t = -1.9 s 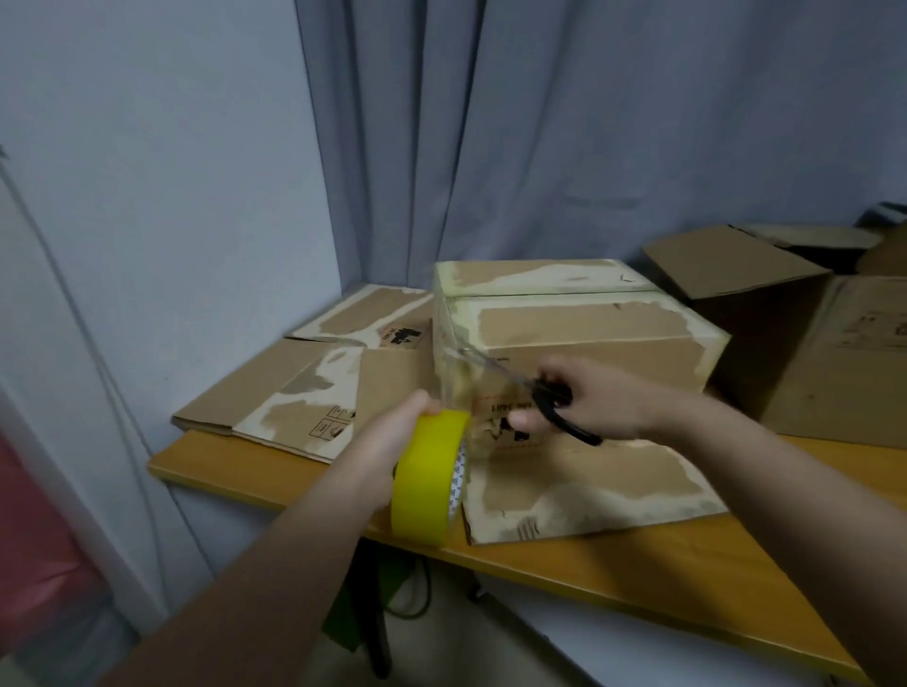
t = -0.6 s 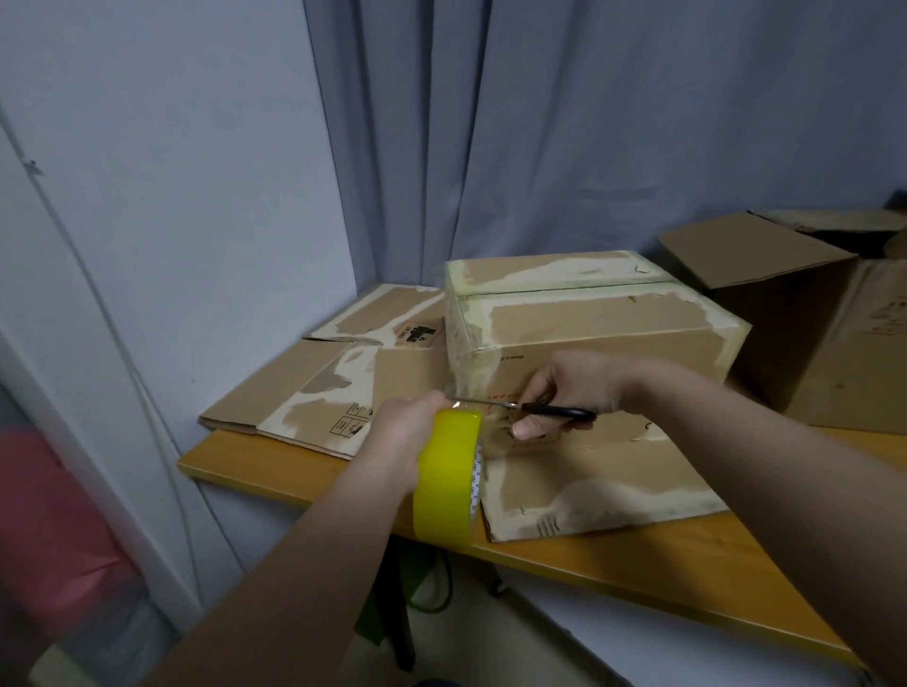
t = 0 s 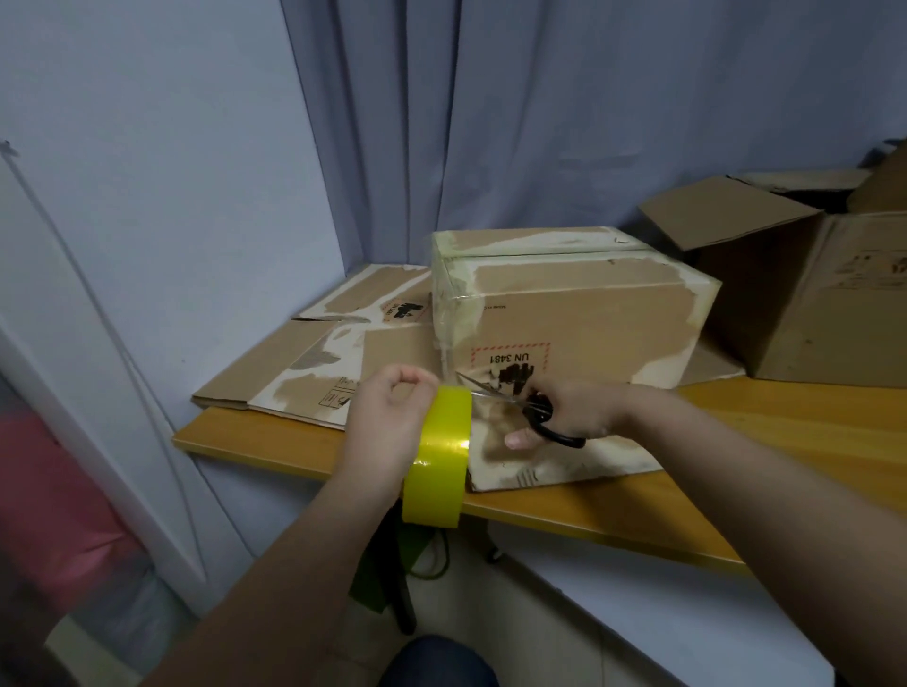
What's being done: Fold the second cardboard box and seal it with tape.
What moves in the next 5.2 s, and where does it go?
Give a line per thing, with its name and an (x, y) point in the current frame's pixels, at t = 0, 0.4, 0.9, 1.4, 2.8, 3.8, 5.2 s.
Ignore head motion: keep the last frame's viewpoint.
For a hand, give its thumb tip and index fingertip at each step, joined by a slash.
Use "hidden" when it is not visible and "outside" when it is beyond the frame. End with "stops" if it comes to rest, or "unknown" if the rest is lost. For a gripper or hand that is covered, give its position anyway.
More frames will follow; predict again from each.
yellow tape roll: (439, 456) (674, 430) (767, 449) (760, 434) (857, 406) (850, 414) (850, 414)
black-handled scissors: (524, 405) (790, 436) outside stops
torn cardboard box with white barcode labels: (567, 340) (567, 340) (567, 340) (567, 340) (567, 340) (556, 328) (495, 329)
left hand: (434, 372)/(440, 381) (645, 354)/(656, 362) (733, 384)/(726, 384) (752, 388)/(732, 364) (672, 414)/(665, 393) (443, 333)/(479, 293) (579, 351)/(581, 326)
right hand: (504, 443)/(514, 408) (807, 463)/(858, 443) (775, 372)/(764, 339) (753, 354)/(754, 357) (804, 427)/(810, 364) (511, 342)/(484, 306) (590, 363)/(596, 303)

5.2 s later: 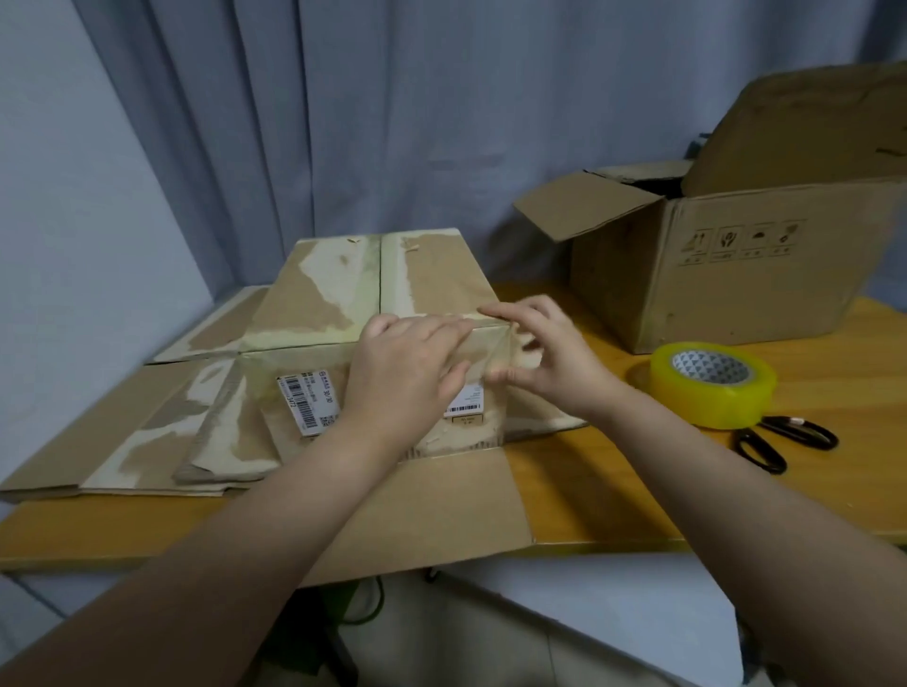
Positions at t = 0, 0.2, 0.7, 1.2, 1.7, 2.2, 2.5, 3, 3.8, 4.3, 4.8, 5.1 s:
torn cardboard box with white barcode labels: (380, 347) (378, 345) (425, 339) (418, 334) (418, 336) (424, 339) (429, 333) (426, 326) (428, 316) (327, 234) (292, 288) (294, 128)
left hand: (468, 359)/(467, 332) (463, 360)/(464, 327) (359, 381)/(365, 318) (351, 330)/(370, 299) (373, 346)/(368, 309) (411, 308)/(364, 329) (463, 320)/(439, 284) (507, 309)/(476, 268) (341, 290)/(342, 300) (221, 234)/(178, 212) (110, 113)/(164, 144) (167, 161)/(97, 107)
right hand: (483, 369)/(479, 306) (480, 337)/(473, 311) (527, 323)/(521, 293) (373, 308)/(387, 314) (382, 330)/(393, 306) (437, 353)/(450, 318) (505, 322)/(496, 279) (518, 288)/(512, 286) (520, 296)/(514, 298) (477, 194)/(477, 180) (457, 119)/(450, 127) (468, 164)/(512, 151)

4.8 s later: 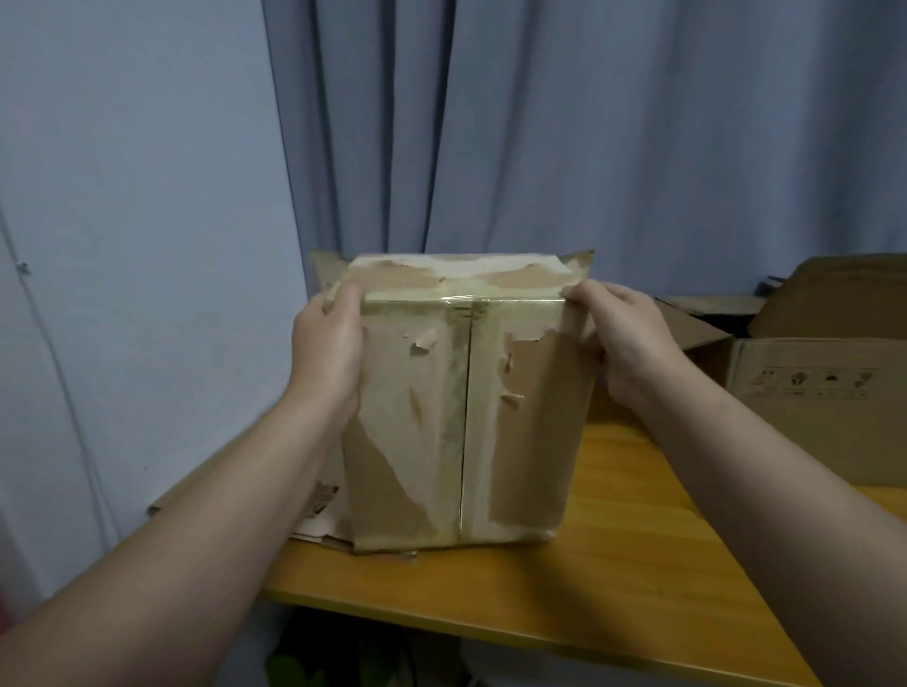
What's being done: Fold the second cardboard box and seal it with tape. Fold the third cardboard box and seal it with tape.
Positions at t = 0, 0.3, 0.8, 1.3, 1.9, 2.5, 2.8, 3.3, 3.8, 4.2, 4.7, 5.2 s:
torn cardboard box with white barcode labels: (461, 397) (476, 300) (465, 434) (649, 163) (872, 119) (824, 220) (806, 220) stops
torn cardboard box with PICO logo: (312, 503) (312, 503) (312, 503) (312, 503) (312, 503) (312, 503) (312, 503) (312, 503) (340, 401) (333, 383) (435, 436) (445, 466)
left hand: (354, 271)/(371, 284) (379, 300)/(342, 264) (404, 360)/(357, 318) (514, 119)/(468, 66) (743, 92)/(711, 69) (735, 262)/(722, 228) (659, 279)/(659, 260) (472, 437)/(475, 418) (442, 497)/(421, 485) (420, 458)/(423, 464) (443, 533)/(436, 502) (358, 528)/(322, 529)
right hand: (568, 284)/(561, 288) (571, 312)/(601, 297) (547, 358)/(567, 323) (739, 133)/(795, 65) outside (781, 245)/(779, 198) (732, 266)/(727, 223) (516, 433)/(519, 396) (463, 481)/(473, 483) (405, 435)/(401, 451) (569, 460)/(586, 448) (444, 536)/(458, 498)

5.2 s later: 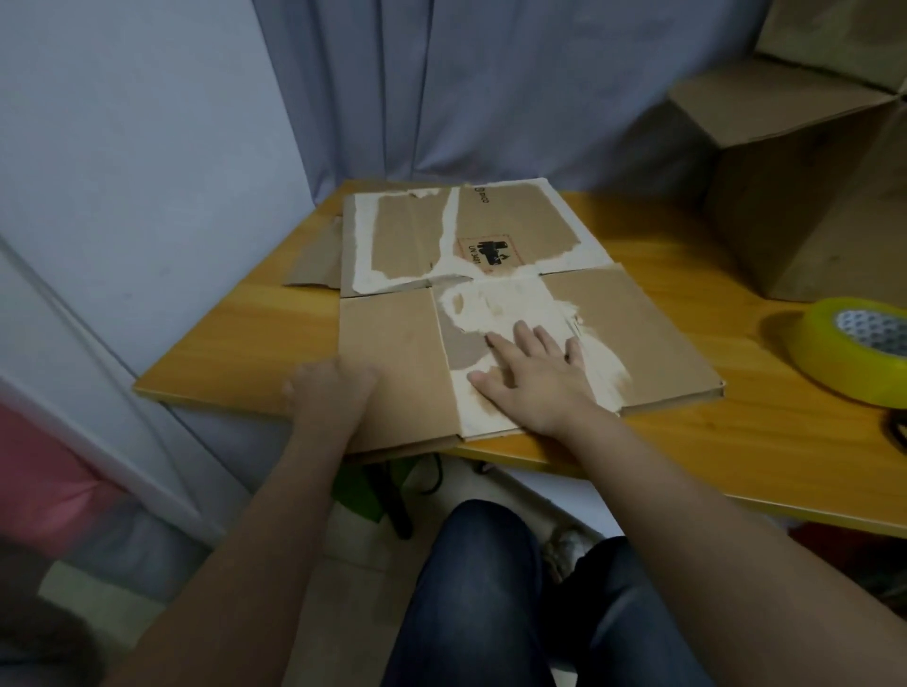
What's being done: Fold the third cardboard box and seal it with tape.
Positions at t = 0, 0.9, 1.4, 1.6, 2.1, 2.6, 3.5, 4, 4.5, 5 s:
torn cardboard box with PICO logo: (489, 297) (546, 134) (513, 188) (521, 200) (495, 213) (536, 233) (506, 257) (480, 263) (515, 266) (532, 267)
left hand: (377, 359)/(338, 358) (470, 160)/(513, 119) outside outside outside outside (464, 75)/(412, 77) (452, 190)/(429, 114) (470, 228)/(444, 179) (436, 221)/(398, 178)
right hand: (473, 368)/(488, 327) outside outside (776, 13)/outside outside outside outside/(705, 5) (767, 183)/(760, 169) (518, 281)/(540, 197) (580, 214)/(623, 154)

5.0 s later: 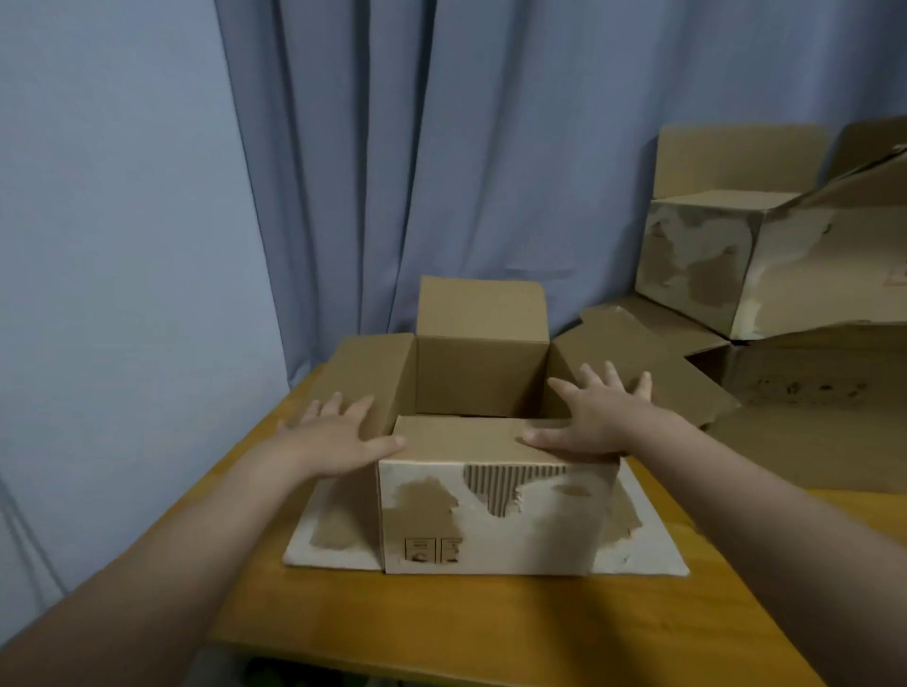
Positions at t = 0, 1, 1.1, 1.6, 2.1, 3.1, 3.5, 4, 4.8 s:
yellow tape roll: (797, 543) (797, 543) (797, 543) (797, 543) (797, 543) (797, 543) (797, 543) (807, 531) (698, 382)
torn cardboard box with PICO logo: (489, 446) (491, 451) (492, 450) (500, 442) (505, 437) (497, 474) (485, 490) (526, 493) (554, 508)
left hand: (403, 437)/(371, 394) (449, 388)/(418, 413) (450, 389)/(416, 410) (375, 382)/(337, 362) (522, 405)/(501, 406) (452, 612)/(465, 478) (631, 661)/(603, 527) (740, 501)/(675, 468) (502, 436)/(471, 406)
right hand: (519, 431)/(549, 377) (511, 317)/(554, 297) (535, 288)/(562, 287) (494, 391)/(506, 374) (568, 377)/(564, 333) (622, 456)/(609, 430) (669, 428)/(651, 428) (738, 528)/(743, 526) (665, 350)/(658, 348)

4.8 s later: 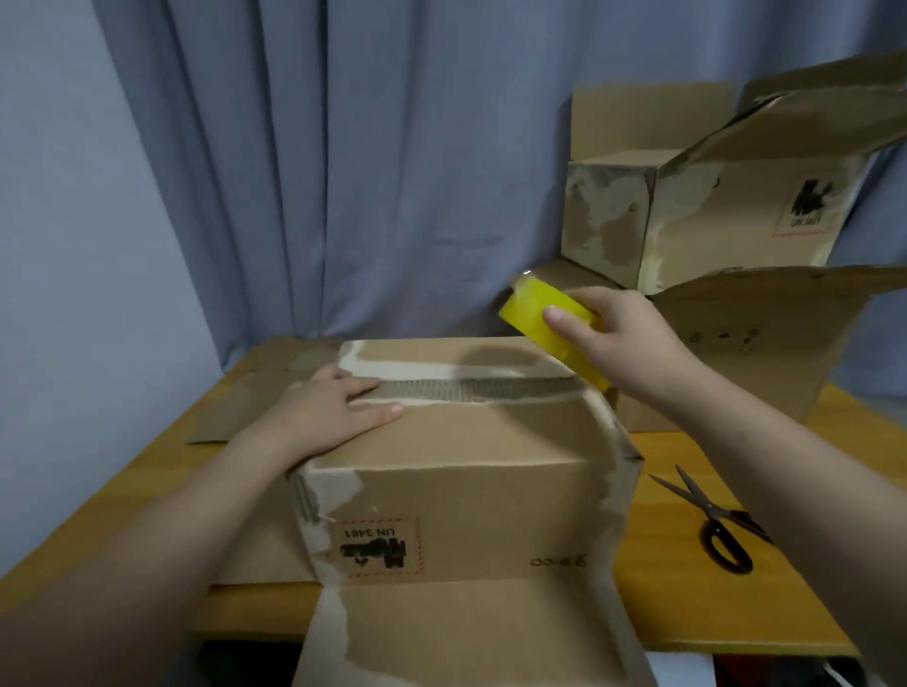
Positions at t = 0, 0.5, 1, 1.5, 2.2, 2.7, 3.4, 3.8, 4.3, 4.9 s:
yellow tape roll: (557, 331) (440, 349) (414, 335) (413, 316) (350, 355) (342, 355) (326, 342) (455, 333) (466, 352) (546, 356)
torn cardboard box with PICO logo: (468, 467) (477, 469) (477, 474) (477, 474) (477, 474) (469, 473) (437, 474) (458, 471) stops
left hand: (404, 402)/(382, 376) (405, 366)/(391, 387) (383, 310)/(378, 328) (305, 331)/(305, 344) (299, 414)/(298, 425) (325, 379)/(330, 381) (318, 408)/(323, 390) (319, 406)/(332, 368) (385, 407)/(372, 371) (389, 411)/(370, 370)
right hand: (543, 305)/(546, 304) (421, 296)/(446, 330) (431, 375)/(438, 298) (434, 293)/(376, 271) (336, 325)/(297, 337) (388, 328)/(354, 295) (386, 339)/(385, 290) (466, 306)/(426, 279) (469, 325)/(429, 293) (517, 331)/(470, 334)

